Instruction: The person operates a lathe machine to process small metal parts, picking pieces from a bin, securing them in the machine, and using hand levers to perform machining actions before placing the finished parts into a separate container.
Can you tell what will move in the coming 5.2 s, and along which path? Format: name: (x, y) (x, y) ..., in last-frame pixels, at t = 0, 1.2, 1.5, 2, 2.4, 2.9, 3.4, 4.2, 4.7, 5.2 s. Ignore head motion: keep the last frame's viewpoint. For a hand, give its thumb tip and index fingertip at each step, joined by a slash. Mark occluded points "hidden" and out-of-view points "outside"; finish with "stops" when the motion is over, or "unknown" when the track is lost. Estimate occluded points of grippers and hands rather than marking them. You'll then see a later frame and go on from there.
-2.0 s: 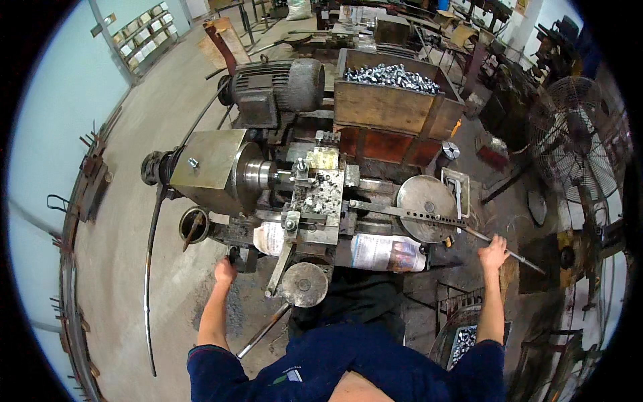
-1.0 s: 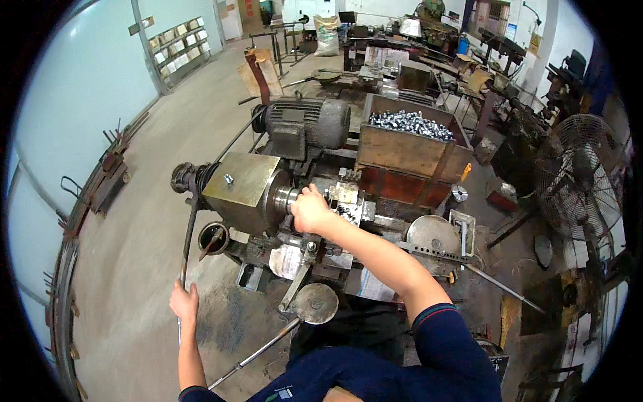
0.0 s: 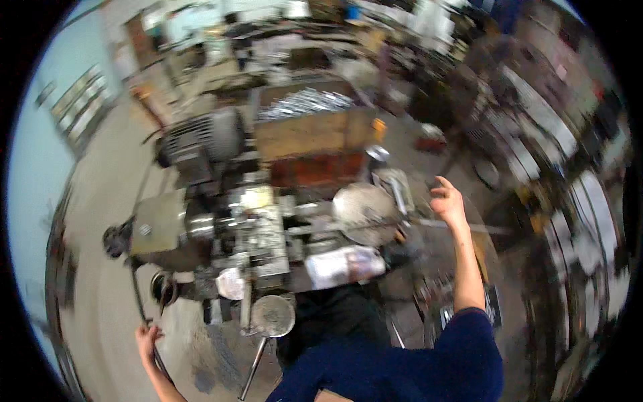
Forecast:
long curved clamping lever: (143, 320) (137, 307) (139, 307) (156, 361) (156, 361) (156, 361) (156, 361) (156, 361) (151, 343) (130, 342)
small shiny metal part: hidden hidden (479, 299) (325, 242) (283, 253) (273, 247) (282, 257) (225, 231) stops
left hand: (153, 325)/(151, 323) (147, 323)/(146, 321) (150, 325)/(148, 324) (269, 257)/(285, 257) (265, 257)/(280, 263) (271, 253)/(272, 258) (277, 261)/(277, 270) (197, 293)/(197, 285) (166, 353)/(156, 350) (134, 352)/(134, 353)
right hand: (433, 205)/(433, 193) (468, 300)/(472, 300) (474, 301)/(476, 297) (352, 274)/(333, 251) (310, 282)/(286, 263) (341, 259)/(318, 241) (302, 280)/(282, 270) (243, 247)/(233, 239) (224, 235)/(225, 230) (216, 232)/(219, 227)

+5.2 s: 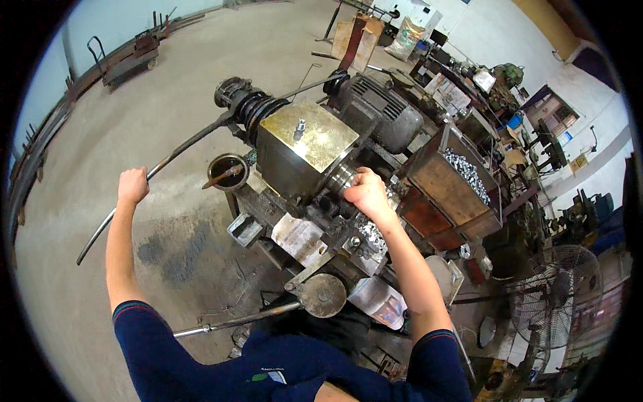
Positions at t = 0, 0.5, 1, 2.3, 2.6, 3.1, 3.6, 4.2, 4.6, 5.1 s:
long curved clamping lever: (153, 173) (159, 188) (159, 188) (159, 188) (159, 188) (159, 188) (159, 188) (189, 187) (184, 182) (191, 158)
straight steel feed lever: (465, 357) (465, 357) (462, 347) (419, 357) (458, 345) stops
lathe tool carriage: (372, 234) (372, 234) (353, 223) (331, 217) (336, 222) (343, 224) (372, 229) stops
small shiny metal part: (350, 193) (346, 190) (346, 190) (346, 190) (346, 190) (346, 190) (346, 190) (349, 185) (459, 163) hidden
left hand: (143, 183)/(142, 182) (231, 226)/(227, 217) (225, 225)/(226, 215) (212, 229)/(212, 221) (233, 222)/(228, 212) (237, 229)/(232, 221) (205, 180)/(206, 172) (185, 209)/(172, 209) (186, 198)/(184, 195) (181, 180)/(183, 179)
right hand: (350, 192)/(353, 191) (419, 254)/(420, 242) (450, 345)/(459, 337) (414, 370)/(419, 373) (453, 344)/(456, 344) (449, 342)/(457, 337) (387, 240)/(394, 217) (348, 208)/(352, 203) (438, 191)/(448, 170) (449, 356)/(452, 351)

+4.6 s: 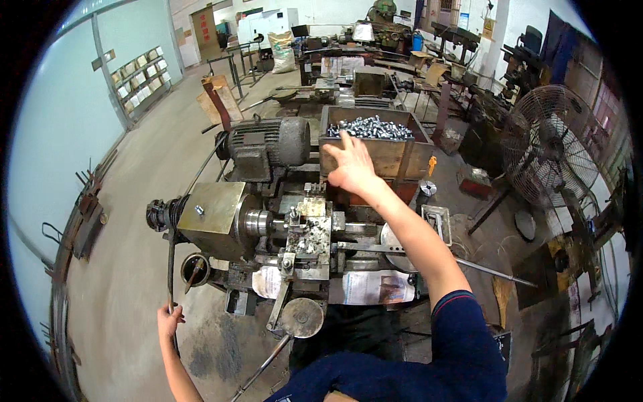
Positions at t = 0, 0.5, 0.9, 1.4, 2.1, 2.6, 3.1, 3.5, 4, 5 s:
long curved clamping lever: (170, 296) (167, 277) (171, 265) (168, 272) (172, 298) (173, 311) (173, 310) (146, 305) (153, 310) (153, 310)
straight steel feed lever: (494, 272) (494, 272) (494, 272) (494, 272) (494, 272) (494, 272) (494, 272) (494, 272) (494, 272) (452, 310)
small shiny metal part: hidden hidden hidden hidden (485, 289) (275, 221) stops
left hand: (179, 306)/(178, 305) (167, 296)/(170, 294) (180, 286)/(182, 285) (176, 290)/(177, 288) (174, 303)/(175, 300) (184, 329)/(174, 324) (185, 330)/(176, 328) (145, 320)/(144, 320) (224, 303)/(217, 296) (224, 337)/(222, 333)
right hand: (335, 172)/(329, 149) (481, 289)/(483, 282) (485, 350)/(486, 348) (477, 348)/(481, 349) (479, 306)/(478, 293) (290, 242)/(285, 232) (273, 232)/(277, 222) (273, 234)/(276, 229) (347, 239)/(340, 226) (454, 330)/(462, 322)

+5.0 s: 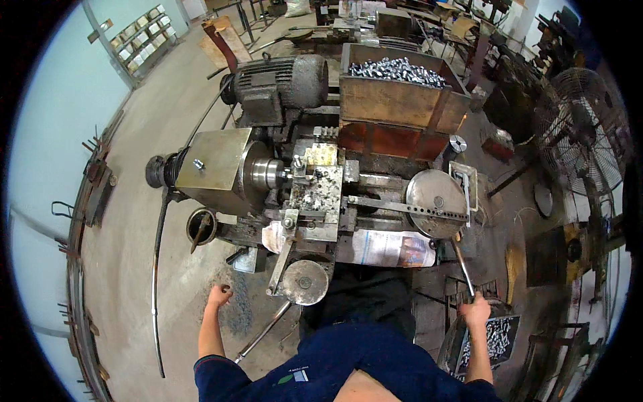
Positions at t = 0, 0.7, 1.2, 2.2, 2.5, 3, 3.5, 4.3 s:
long curved clamping lever: (155, 273) (155, 273) (155, 273) (155, 273) (175, 261) (174, 255) (173, 254) (173, 231)
straight steel feed lever: (468, 283) (476, 278) (510, 243) (516, 249) stops
small shiny metal part: (286, 174) (286, 174) (286, 174) (271, 172) (280, 171) (367, 60) hidden hidden
left hand: (231, 293)/(229, 287) (226, 267)/(222, 260) (248, 259)/(239, 263) (144, 268)/(142, 266) (184, 278)/(177, 285) (185, 268)/(184, 264) (178, 265)/(179, 259) (182, 254)/(183, 251)
right hand: (467, 305)/(476, 298) (477, 294)/(484, 284) (505, 242)/(509, 239) (282, 192)/(282, 183) (287, 191)/(287, 185) (363, 111)/(355, 76) (501, 253)/(503, 242) (476, 334)/(484, 331)

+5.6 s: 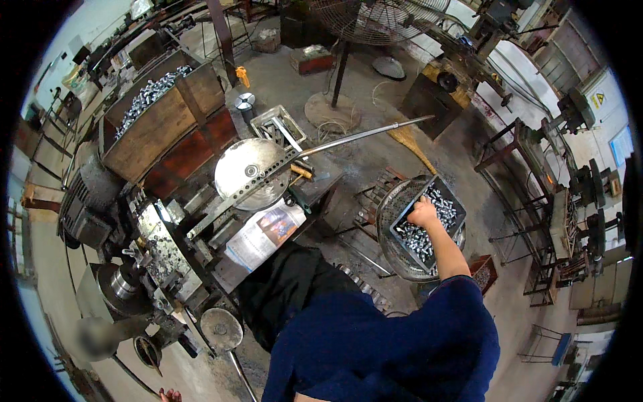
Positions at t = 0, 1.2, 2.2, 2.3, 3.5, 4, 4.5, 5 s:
long curved clamping lever: (141, 382) (165, 399) (166, 400) (167, 400) outside stops
straight steel feed lever: (370, 133) (370, 133) (370, 133) (370, 133) (366, 136) (373, 182) (354, 214) (374, 168)
lathe tool carriage: (166, 251) (166, 251) (166, 251) (166, 251) (195, 232) (189, 244) (179, 249) (189, 248)
small shiny metal part: hidden (360, 166) (136, 265) (135, 265) (141, 263) stops
left hand: (161, 394)/(163, 389) (166, 391)/(167, 388) outside outside (192, 349)/(187, 344) (220, 373)/(216, 370) (209, 362)/(204, 359) (192, 356)/(184, 355)
right hand: (411, 218)/(417, 208) (373, 189)/(359, 178) (144, 279)/(142, 270) (144, 279)/(143, 272) (338, 149)/(330, 133) (377, 192)/(381, 184) (367, 236)/(372, 225) (378, 172)/(384, 165)

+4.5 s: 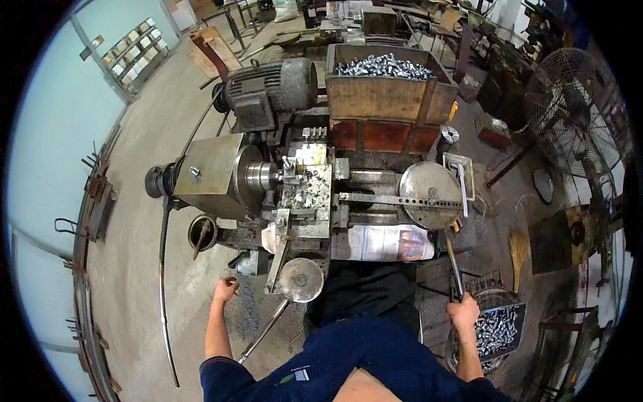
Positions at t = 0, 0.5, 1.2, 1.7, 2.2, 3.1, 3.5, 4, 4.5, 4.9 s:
long curved clamping lever: (162, 286) (162, 286) (162, 286) (158, 283) (175, 275) (176, 266) (177, 240) stops
straight steel feed lever: (459, 283) (494, 261) (514, 234) stops
lathe tool carriage: (307, 193) (311, 198) (327, 196) (320, 192) stops
left hand: (237, 285)/(234, 280) (229, 270)/(222, 263) (246, 266)/(239, 263) (171, 256)/(168, 250) (190, 291)/(184, 298) (182, 276)/(183, 274) (181, 262)/(181, 257) (176, 262)/(177, 259) stops
right hand: (454, 306)/(462, 302) (494, 266)/(501, 265) (499, 231)/(505, 220) (312, 197)/(299, 176) (282, 196)/(285, 189) (465, 216)/(468, 200) (502, 305)/(504, 304) (499, 320)/(501, 318) (495, 317)/(501, 314) (492, 319)/(497, 315)

